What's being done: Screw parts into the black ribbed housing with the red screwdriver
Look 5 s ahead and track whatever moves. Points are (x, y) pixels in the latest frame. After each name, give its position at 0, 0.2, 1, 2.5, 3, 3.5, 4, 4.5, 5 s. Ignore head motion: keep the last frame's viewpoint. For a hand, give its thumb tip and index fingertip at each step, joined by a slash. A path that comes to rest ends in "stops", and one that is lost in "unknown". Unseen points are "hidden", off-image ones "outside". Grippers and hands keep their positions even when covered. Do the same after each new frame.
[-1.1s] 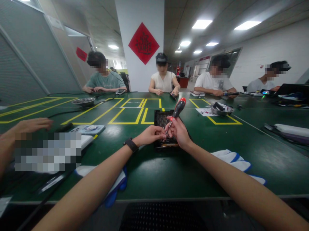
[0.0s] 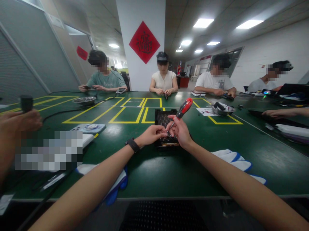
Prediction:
red and black screwdriver: (178, 116) (176, 114) (175, 114) (177, 112) (176, 113) (177, 113) (184, 112) (180, 117) (187, 115)
left hand: (168, 136)/(167, 136) (168, 135)/(168, 137) (168, 132)/(167, 136) (169, 137)/(167, 136) (169, 137)/(166, 135) (169, 136)/(169, 136) (167, 131)/(168, 131) (164, 130)/(167, 130) (164, 133)/(166, 132)
right hand: (176, 118)/(170, 117) (175, 118)/(170, 117) (176, 118)/(170, 118) (175, 118)/(170, 117) (174, 119)/(169, 118) (176, 118)/(171, 117) (179, 115)/(179, 116) (177, 118)/(177, 119) (183, 115)/(183, 115)

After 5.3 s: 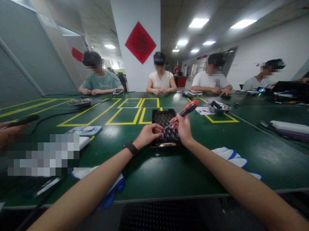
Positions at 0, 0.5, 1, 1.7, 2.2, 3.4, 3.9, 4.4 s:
left hand: (163, 134)/(164, 130) (163, 134)/(164, 131) (161, 135)/(164, 130) (164, 134)/(165, 129) (168, 134)/(173, 136) stops

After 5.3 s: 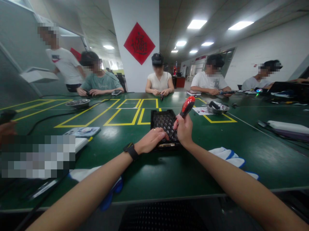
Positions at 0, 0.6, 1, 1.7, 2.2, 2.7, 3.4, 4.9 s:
red and black screwdriver: (183, 114) (188, 113) (186, 113) (186, 114) (181, 113) (177, 112) (179, 113) (181, 113)
left hand: (164, 133)/(170, 140) (160, 129)/(162, 127) (152, 131)/(154, 129) (166, 124)/(164, 127) (174, 133)/(172, 135) (174, 135)/(173, 136) stops
right hand: (180, 116)/(178, 119) (185, 113)/(182, 116) (184, 112)/(184, 112) (188, 106)/(185, 112) (180, 115)/(174, 114) (178, 118)/(172, 115) (178, 119)/(174, 115) (180, 118)/(174, 115)

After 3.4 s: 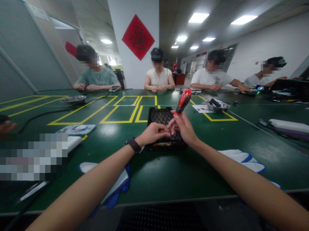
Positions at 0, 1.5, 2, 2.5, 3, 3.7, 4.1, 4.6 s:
red and black screwdriver: (179, 110) (180, 110) (181, 111) (181, 110) (184, 110) (176, 115) (182, 113) (185, 112)
left hand: (171, 136)/(171, 136) (171, 134)/(170, 134) (171, 134)/(171, 136) (171, 134)/(171, 134) (168, 130)/(170, 130) (161, 135)/(164, 134) (163, 134)/(164, 133) (162, 131)/(164, 131)

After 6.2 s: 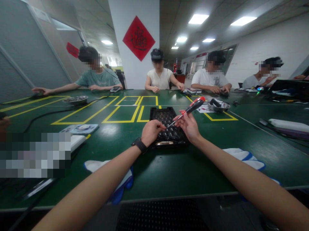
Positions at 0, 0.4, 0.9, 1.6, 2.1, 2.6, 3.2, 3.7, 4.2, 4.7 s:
left hand: (163, 129)/(165, 129) (164, 128)/(166, 128) (165, 132)/(166, 129) (169, 127)/(166, 129) (172, 126)/(171, 137) (172, 129)/(171, 139) (171, 128)/(171, 140) (172, 129)/(171, 141) (176, 137)/(171, 135) (175, 137)/(172, 136)

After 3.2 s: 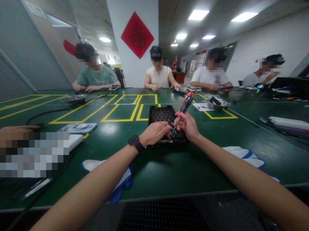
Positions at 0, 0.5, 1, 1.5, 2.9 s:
left hand: (170, 126)/(170, 138) (171, 127)/(170, 139) (175, 136)/(171, 134) (174, 135)/(171, 134) (118, 82)/(133, 96)

